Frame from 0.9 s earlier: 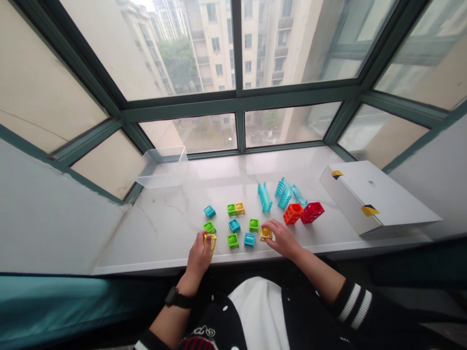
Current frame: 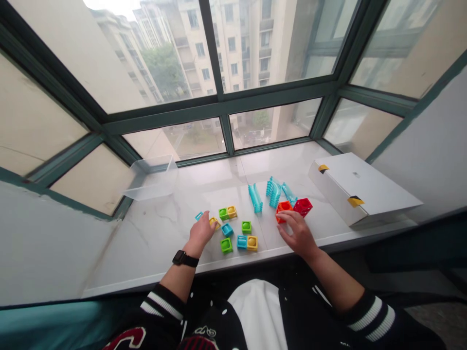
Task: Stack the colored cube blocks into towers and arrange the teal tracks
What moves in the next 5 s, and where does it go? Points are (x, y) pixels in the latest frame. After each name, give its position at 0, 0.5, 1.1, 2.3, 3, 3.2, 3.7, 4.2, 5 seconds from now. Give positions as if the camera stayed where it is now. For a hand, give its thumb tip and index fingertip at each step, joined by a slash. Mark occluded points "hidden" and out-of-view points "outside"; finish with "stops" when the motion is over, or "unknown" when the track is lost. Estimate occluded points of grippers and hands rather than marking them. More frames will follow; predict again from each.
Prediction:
orange cube block: (284, 208) (282, 208) (244, 222) (235, 218) stops
orange cube block: (282, 213) (281, 213) (236, 226) (218, 211) (211, 216) stops
orange cube block: (279, 219) (280, 218) (229, 230) (209, 241) stops
red cube block: (305, 205) (305, 205) (305, 205) (303, 206) (259, 220) (246, 220) (235, 230) (235, 227) (227, 222)
red cube block: (301, 208) (301, 208) (301, 208) (298, 210) (247, 227) (224, 227) (214, 237) stops
red cube block: (297, 211) (297, 211) (297, 211) (294, 215) (239, 233) (221, 231) (208, 231) (207, 225) (214, 227)
left hand: (214, 221)/(209, 213) (216, 244)/(216, 239) (234, 232)/(230, 220) (219, 208)/(218, 200) (246, 242)/(239, 220) (225, 231)/(222, 221) (211, 230)/(210, 224) (209, 223)/(207, 215) (218, 231)/(214, 221)
right hand: (281, 225)/(276, 215) (288, 211)/(276, 201) (245, 227)/(241, 215) (303, 204)/(306, 193) (255, 232)/(256, 216) (239, 229)/(243, 216) (238, 236)/(230, 225) (238, 230)/(234, 229) (231, 229)/(230, 214)

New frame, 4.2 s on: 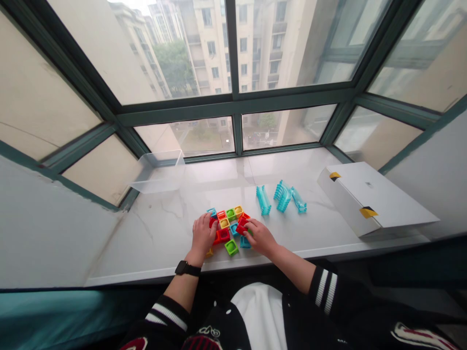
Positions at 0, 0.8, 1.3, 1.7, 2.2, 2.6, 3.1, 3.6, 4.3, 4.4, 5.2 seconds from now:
yellow cube block: (258, 246) (258, 246) (258, 246) (228, 247) (211, 243) (200, 241) stops
yellow cube block: (209, 253) (209, 253) (209, 253) (209, 253) (170, 252) (159, 253) stops
yellow cube block: (238, 211) (238, 211) (238, 211) (238, 211) (207, 211) (197, 211) stops
green cube block: (231, 214) (231, 214) (231, 214) (231, 214) (199, 213) (188, 214) stops
green cube block: (207, 233) (207, 233) (207, 233) (207, 233) (171, 236) (160, 237) stops
green cube block: (231, 248) (231, 248) (231, 248) (202, 252) (189, 250) (179, 250) stops
green cube block: hidden hidden hidden (232, 234) (212, 227) (201, 229) stops
blue cube block: (212, 212) (212, 212) (212, 212) (212, 212) (179, 219) (169, 219) stops
orange cube block: (244, 219) (244, 219) (244, 219) (244, 219) (207, 220) (197, 220) stops
orange cube block: (221, 216) (221, 216) (221, 216) (221, 216) (189, 216) (179, 216) stops
orange cube block: (215, 239) (215, 239) (215, 239) (215, 239) (180, 239) (169, 240) stops
red cube block: (242, 227) (234, 222) (224, 223) (214, 226) (194, 224) (183, 225) stops
red cube block: (223, 235) (223, 235) (223, 235) (207, 236) (191, 236) (180, 238) stops
red cube block: (214, 224) (220, 226) (213, 226) (199, 229) (181, 228) (170, 230) stops
straight teal track: (263, 202) (263, 202) (263, 202) (263, 202) (263, 202) (263, 202) (258, 203) (245, 230) stops
straight teal track: (262, 196) (262, 196) (262, 196) (262, 196) (262, 196) (262, 196) (257, 196) (244, 223) (246, 209) (253, 204) (237, 215)
curved teal track: (282, 196) (282, 196) (282, 196) (282, 196) (282, 196) (282, 196) (282, 196) (282, 196) (282, 196) (282, 196) (248, 211)
left hand: (216, 221)/(214, 213) (224, 231)/(220, 219) (216, 227)/(214, 218) (231, 247)/(232, 235) (218, 235)/(221, 226) (238, 222)/(234, 212) (259, 204)/(255, 200) (241, 231)/(238, 227) (246, 208)/(247, 207) (254, 202)/(256, 203) (237, 210)/(241, 210)
right hand: (245, 231)/(242, 229) (237, 229)/(237, 214) (229, 229)/(230, 214) (234, 225)/(231, 212) (274, 221)/(269, 215) (268, 211)/(274, 198) (257, 212)/(259, 206) (250, 242)/(246, 229) (298, 185)/(298, 183) (293, 183)/(293, 183) (243, 211)/(240, 209)

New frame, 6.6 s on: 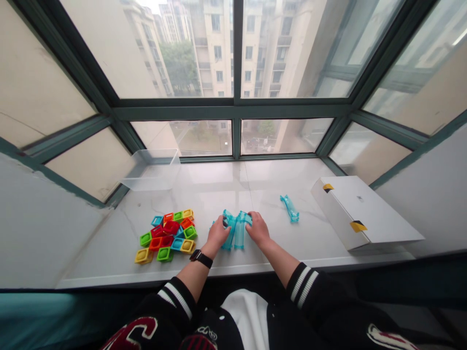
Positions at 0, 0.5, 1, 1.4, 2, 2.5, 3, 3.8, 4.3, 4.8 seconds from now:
straight teal track: (228, 231) (227, 231) (216, 227) (225, 226) (224, 230) (226, 227) (227, 226) (225, 226) (221, 224) (223, 221)
curved teal track: (244, 220) (243, 218) (229, 221) (236, 225) (231, 223) (234, 226) (236, 228) (236, 228) (236, 228) (230, 220)
slim curved teal track: (290, 209) (290, 209) (290, 209) (290, 209) (290, 209) (290, 209) (285, 202) (250, 215) (241, 223) (246, 226)
left hand: (229, 227)/(227, 220) (226, 223)/(224, 218) (218, 216)/(212, 214) (226, 220)/(224, 215) (224, 215)/(222, 211) (230, 238)/(221, 223) (231, 238)/(224, 222) (224, 238)/(223, 222) (223, 233)/(218, 220) (228, 230)/(222, 218)
right hand: (250, 224)/(247, 215) (247, 221)/(247, 214) (236, 220)/(234, 214) (243, 214)/(241, 206) (235, 226)/(230, 212) (238, 221)/(237, 215) (282, 209)/(287, 201) (256, 224)/(256, 225) (244, 230)/(244, 225) (230, 236)/(234, 227)

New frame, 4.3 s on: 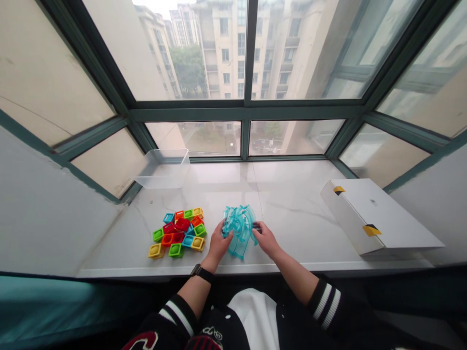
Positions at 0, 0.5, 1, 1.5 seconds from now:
right hand: (253, 230)/(252, 225) (239, 235)/(243, 227) (246, 228)/(252, 223) (251, 230)/(254, 219)

